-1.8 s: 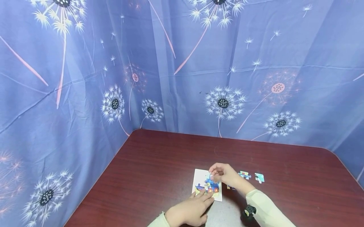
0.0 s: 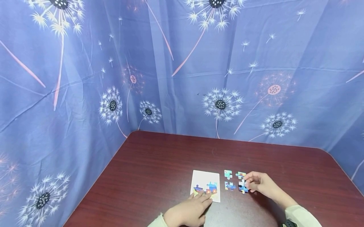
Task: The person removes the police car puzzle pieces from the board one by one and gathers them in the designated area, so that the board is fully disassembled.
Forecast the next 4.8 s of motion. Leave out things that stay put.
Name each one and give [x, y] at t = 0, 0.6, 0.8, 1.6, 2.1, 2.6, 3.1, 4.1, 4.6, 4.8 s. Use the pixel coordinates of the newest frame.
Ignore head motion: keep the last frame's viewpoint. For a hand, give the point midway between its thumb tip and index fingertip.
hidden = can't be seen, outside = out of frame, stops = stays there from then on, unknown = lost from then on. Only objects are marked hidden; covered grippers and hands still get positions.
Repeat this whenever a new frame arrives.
right hand: [246, 182] [246, 183] [246, 183] [246, 183] [238, 178] [223, 177] [214, 182] [214, 185] [215, 182] [216, 179]

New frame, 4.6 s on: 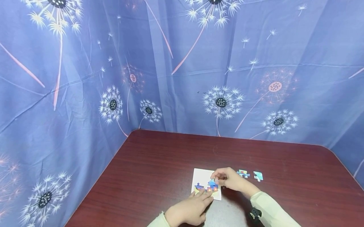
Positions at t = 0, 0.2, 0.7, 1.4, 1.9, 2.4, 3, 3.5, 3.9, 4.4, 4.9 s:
light blue edge puzzle piece: [213, 183] [214, 181] [223, 178] [245, 177] [259, 185] stops
right hand: [215, 180] [217, 177] [225, 174] [248, 174] [262, 182] [263, 185] [262, 185] [262, 183] [252, 177] [227, 173] [204, 180]

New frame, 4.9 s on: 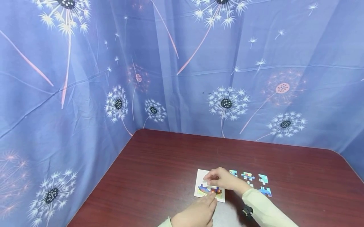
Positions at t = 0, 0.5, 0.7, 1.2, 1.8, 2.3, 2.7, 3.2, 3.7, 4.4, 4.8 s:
blue and yellow corner puzzle piece: [202, 189] [202, 189] [202, 189] [202, 188] [201, 186] [207, 180] [217, 180] [229, 185] [235, 194] [236, 199] [235, 199]
right hand: [208, 182] [205, 186] [205, 186] [205, 186] [204, 183] [211, 177] [220, 175] [232, 180] [239, 188] [239, 194] [239, 194]

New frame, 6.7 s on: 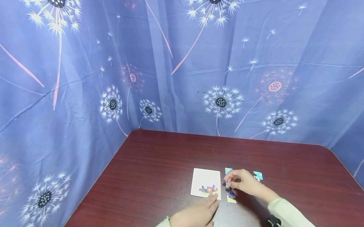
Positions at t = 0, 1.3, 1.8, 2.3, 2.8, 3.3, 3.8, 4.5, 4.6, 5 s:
multicolored yellow-edged puzzle piece: [206, 190] [206, 190] [206, 190] [206, 189] [210, 182] [220, 180] [234, 182] [248, 197] [248, 198] [246, 200]
right hand: [228, 182] [207, 187] [206, 187] [207, 186] [210, 179] [221, 175] [237, 179] [252, 193] [252, 195] [250, 197]

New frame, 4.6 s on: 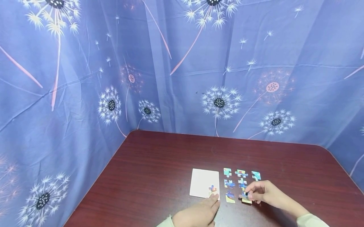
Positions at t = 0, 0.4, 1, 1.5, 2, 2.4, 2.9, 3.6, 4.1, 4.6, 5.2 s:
left hand: [219, 213] [219, 213] [219, 212] [219, 213] [218, 212] [212, 201] [200, 185] [198, 183] unknown
right hand: [250, 195] [248, 196] [247, 196] [246, 197] [245, 193] [237, 186] [221, 185] [214, 190] [215, 192] [215, 191] [215, 188]

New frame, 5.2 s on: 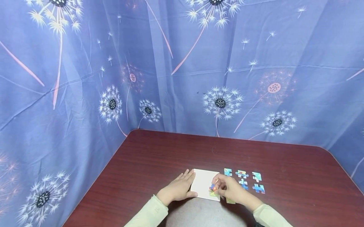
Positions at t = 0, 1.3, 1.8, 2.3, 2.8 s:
red and yellow corner puzzle piece: [214, 190] [244, 186] [260, 196] [262, 203] hidden
right hand: [216, 188] [247, 182] [263, 191] [266, 199] unknown

